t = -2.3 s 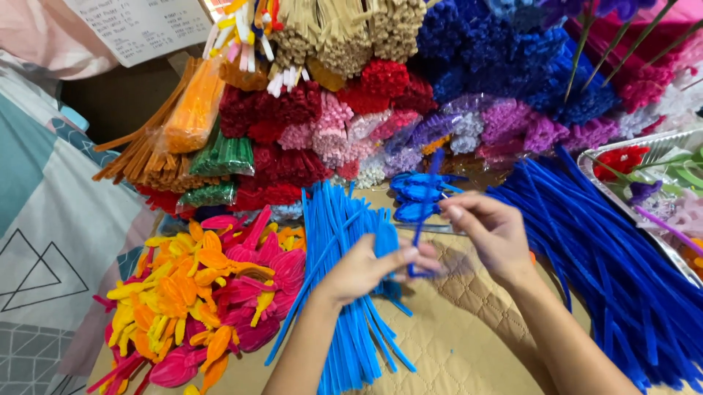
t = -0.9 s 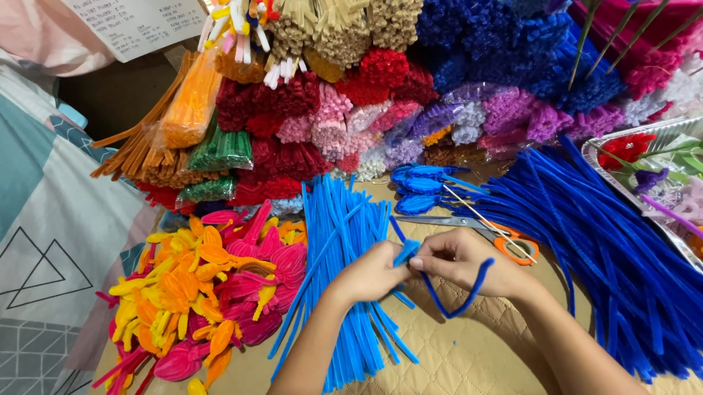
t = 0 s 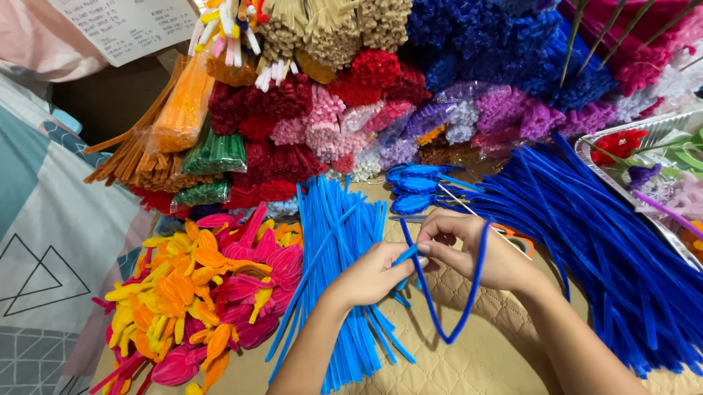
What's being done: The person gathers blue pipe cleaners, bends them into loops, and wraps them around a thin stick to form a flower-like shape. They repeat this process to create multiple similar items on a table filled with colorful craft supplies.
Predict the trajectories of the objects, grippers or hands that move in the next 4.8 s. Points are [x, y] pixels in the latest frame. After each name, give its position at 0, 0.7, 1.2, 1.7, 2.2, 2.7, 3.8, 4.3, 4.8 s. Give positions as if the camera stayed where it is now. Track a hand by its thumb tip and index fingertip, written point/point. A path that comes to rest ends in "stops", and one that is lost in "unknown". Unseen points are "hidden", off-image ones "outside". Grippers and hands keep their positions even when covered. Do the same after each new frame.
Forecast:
dark blue pipe cleaner: [442, 331] [429, 261] [439, 287] [534, 274] [523, 262] [461, 243] [447, 340] [437, 298] [430, 302]
small bunch of folded light blue pipe cleaners: [405, 257] [407, 264] [417, 280] [410, 304] [401, 302] [393, 303] [407, 345] [419, 318] [396, 307]
left hand: [426, 260]/[415, 278] [409, 271]/[406, 283] [422, 287]/[411, 295] [428, 312]/[395, 318] [422, 307]/[421, 300] [412, 292]/[406, 295] [426, 327]/[420, 330] [424, 320]/[417, 319] [420, 306]/[411, 306]
right hand: [420, 250]/[422, 253] [489, 177]/[485, 179] [424, 295]/[421, 269] [432, 299]/[433, 306] [425, 298]/[427, 302] [446, 255]/[434, 254] [445, 340]/[429, 324] [436, 307]/[451, 321] [440, 303]/[427, 288]

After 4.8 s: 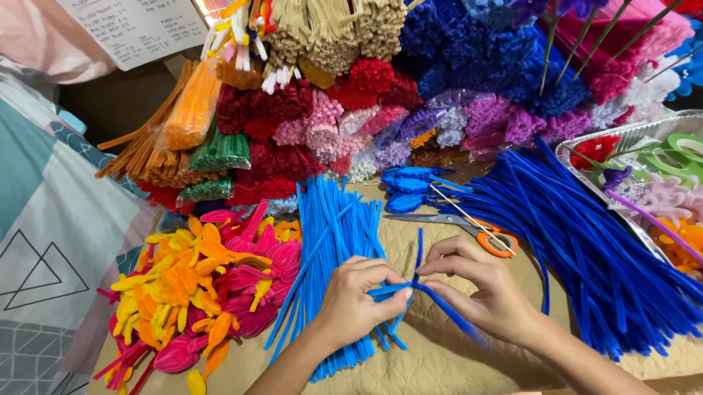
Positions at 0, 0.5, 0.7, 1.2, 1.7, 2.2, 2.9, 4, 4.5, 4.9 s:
dark blue pipe cleaner: [420, 285] [416, 268] [411, 248] [372, 207] [410, 235] [409, 241] [395, 233] [415, 238] [408, 231] [382, 205]
small bunch of folded light blue pipe cleaners: [389, 291] [405, 284] [382, 265] [380, 244] [402, 269] [397, 273] [378, 265] [389, 268] [386, 261] [374, 242]
thin wooden stick: [472, 219] [472, 219] [472, 219] [465, 204] [393, 234] [390, 241] [376, 234] [388, 233] [385, 231] [375, 208]
left hand: [411, 290]/[402, 291] [410, 279]/[404, 283] [395, 258]/[393, 255] [377, 216]/[385, 219] [409, 243]/[405, 239] [396, 237]/[393, 245] [386, 235]/[379, 240] [405, 239]/[398, 236] [403, 233]/[396, 233] [377, 210]/[371, 214]
right hand: [429, 285]/[417, 272] [418, 276]/[424, 277] [489, 210]/[472, 198] [500, 229]/[502, 229] [445, 231]/[439, 231] [435, 251]/[432, 229] [447, 218]/[443, 216] [433, 189]/[434, 184] [435, 207]/[434, 205] [420, 225]/[419, 222]

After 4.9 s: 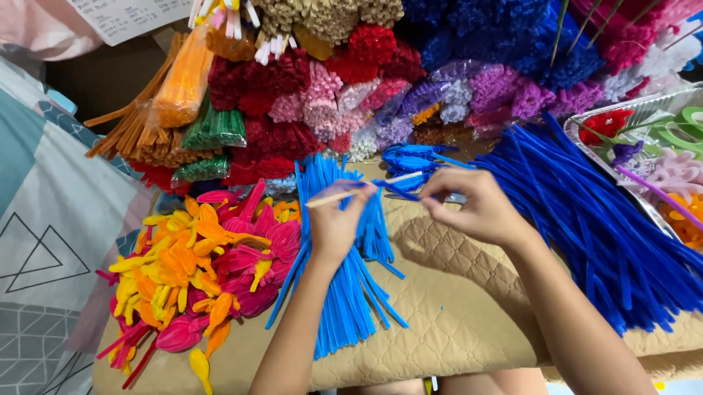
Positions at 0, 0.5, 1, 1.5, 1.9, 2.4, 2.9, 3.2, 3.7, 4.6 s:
dark blue pipe cleaner: [381, 183] [385, 189] [384, 189] [390, 186] [391, 198] [372, 192] [406, 224] [400, 198] [403, 191] [405, 221]
small bunch of folded light blue pipe cleaners: [373, 222] [380, 223] [376, 224] [378, 223] [378, 233] [387, 226] [389, 252] [391, 230] [427, 234] [419, 231]
thin wooden stick: [373, 187] [377, 192] [379, 193] [381, 191] [389, 199] [380, 199] [397, 223] [398, 197] [414, 200] [396, 213]
left hand: [376, 188]/[369, 193] [383, 191]/[375, 194] [380, 192]/[372, 195] [381, 191]/[373, 191] [381, 197]/[377, 201] [389, 194]/[383, 197] [408, 225]/[402, 225] [397, 213]/[391, 197] [366, 197]/[349, 167] [375, 251]/[376, 246]
right hand: [421, 203]/[419, 201] [428, 193]/[426, 192] [421, 191]/[419, 190] [422, 193]/[417, 191] [422, 196]/[421, 197] [424, 183]/[422, 183] [421, 220]/[425, 239] [412, 204]/[408, 211] [434, 207]/[426, 211] [422, 213]/[419, 212]

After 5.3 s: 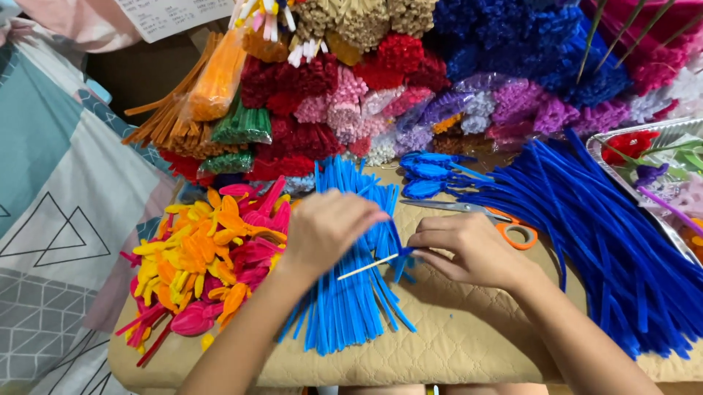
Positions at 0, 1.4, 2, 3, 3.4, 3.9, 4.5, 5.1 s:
dark blue pipe cleaner: [400, 248] [402, 238] [414, 223] [410, 223] [411, 231] [418, 196] [363, 178] [430, 211]
small bunch of folded light blue pipe cleaners: [402, 266] [405, 255] [416, 241] [419, 236] [412, 223] [406, 224] [365, 208] [425, 242]
thin wooden stick: [387, 259] [388, 247] [403, 222] [419, 221] [410, 234] [414, 181] [438, 199] [445, 193]
left hand: [382, 216]/[375, 211] [386, 215]/[384, 213] [391, 227]/[391, 227] [390, 216]/[392, 216] [398, 232]/[403, 223] [424, 199]/[424, 201] [364, 175]/[363, 183] [437, 238]/[439, 211]
right hand: [413, 250]/[411, 252] [421, 240]/[414, 238] [430, 227]/[419, 224] [432, 224]/[425, 224] [435, 222]/[428, 223] [440, 216]/[434, 191] [477, 224]/[474, 223] [434, 222]/[431, 222]

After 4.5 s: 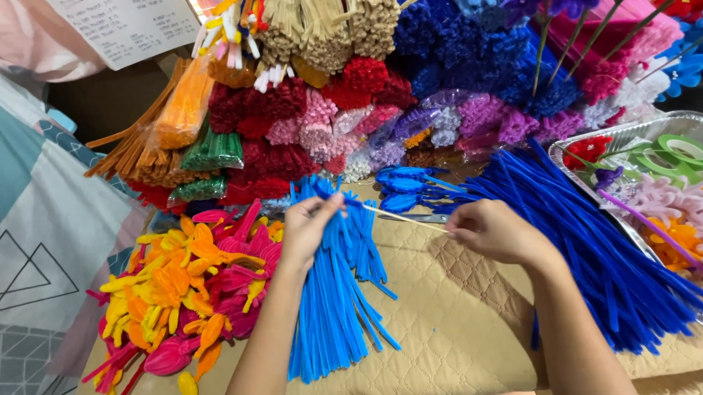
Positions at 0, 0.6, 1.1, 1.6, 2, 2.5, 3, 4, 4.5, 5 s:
dark blue pipe cleaner: [338, 197] [406, 226] [408, 228] [411, 249] [420, 236] [425, 205] [393, 197] [424, 232] [417, 242] [434, 290]
small bunch of folded light blue pipe cleaners: [343, 227] [403, 257] [417, 254] [431, 247] [412, 264] [421, 232] [396, 218] [425, 250] [420, 262] [426, 302]
left hand: [339, 194]/[339, 202] [415, 252]/[415, 225] [393, 235]/[394, 233] [376, 304]/[379, 298] [396, 259]/[381, 215] [424, 219]/[415, 206] [384, 192]/[380, 201] [429, 245]/[426, 212] [435, 254]/[444, 255] [444, 310]/[431, 321]
right hand: [452, 236]/[450, 235] [410, 237]/[407, 237] [424, 231]/[422, 235] [432, 217]/[432, 223] [414, 243]/[410, 242] [443, 211]/[441, 211] [439, 225]/[445, 225] [438, 236]/[437, 236] [430, 247]/[424, 244] [449, 286]/[421, 276]

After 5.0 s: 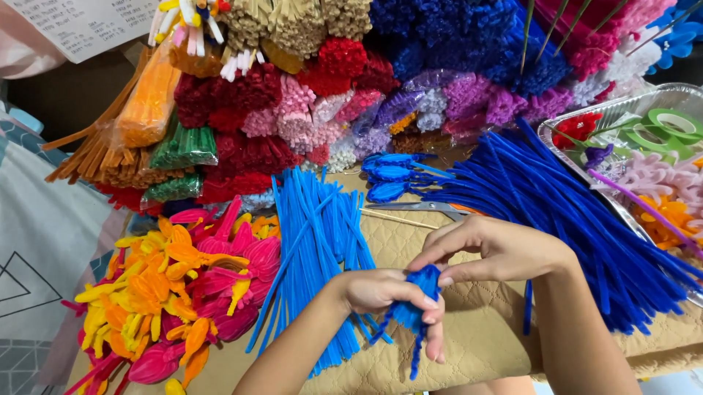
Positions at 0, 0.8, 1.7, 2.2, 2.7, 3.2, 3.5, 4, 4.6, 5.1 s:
dark blue pipe cleaner: [423, 287] [422, 264] [361, 229] [360, 233] [355, 236] [350, 235] [352, 233] [353, 234] [353, 238] [372, 214]
small bunch of folded light blue pipe cleaners: [415, 301] [422, 275] [358, 229] [355, 233] [348, 237] [343, 235] [346, 234] [347, 234] [351, 238] [369, 214]
left hand: [434, 307]/[421, 319] [448, 301]/[475, 317] [376, 211]/[381, 173] [372, 213]/[368, 174] [368, 214]/[357, 174] [358, 211]/[348, 172] [369, 216]/[361, 174] [371, 215]/[361, 174] [377, 217]/[375, 176] [397, 222]/[392, 221]
right hand: [438, 285]/[408, 274] [426, 251]/[408, 246] [400, 217]/[390, 212] [401, 226]/[386, 218] [389, 239]/[382, 214] [383, 243]/[376, 213] [389, 238]/[385, 222] [389, 236]/[385, 215] [396, 239]/[391, 231] [411, 215]/[407, 210]

